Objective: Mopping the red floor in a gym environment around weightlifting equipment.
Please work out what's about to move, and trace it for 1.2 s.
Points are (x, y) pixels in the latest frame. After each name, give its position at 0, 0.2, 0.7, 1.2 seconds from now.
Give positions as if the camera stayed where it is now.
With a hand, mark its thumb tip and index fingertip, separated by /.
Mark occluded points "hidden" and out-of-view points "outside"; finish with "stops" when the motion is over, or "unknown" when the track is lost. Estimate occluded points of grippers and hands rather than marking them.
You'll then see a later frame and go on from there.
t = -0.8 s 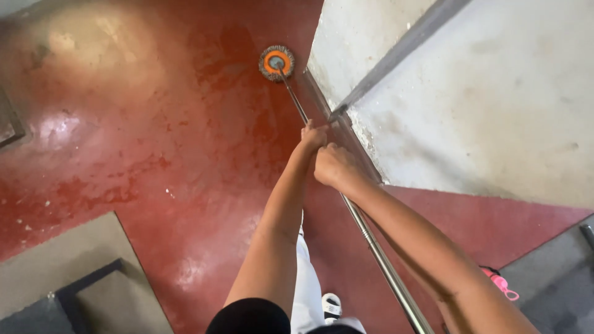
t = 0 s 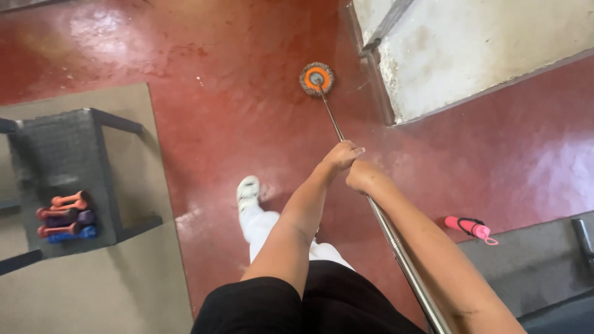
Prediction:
orange round-head mop with metal handle: (339, 134) (323, 139) (195, 147) (150, 154)
left hand: (363, 150)/(356, 156) (346, 153)/(340, 155) (215, 155)/(218, 161) (183, 163)/(185, 169)
right hand: (358, 183)/(359, 186) (337, 184)/(340, 189) (208, 190)/(213, 189) (159, 202)/(165, 201)

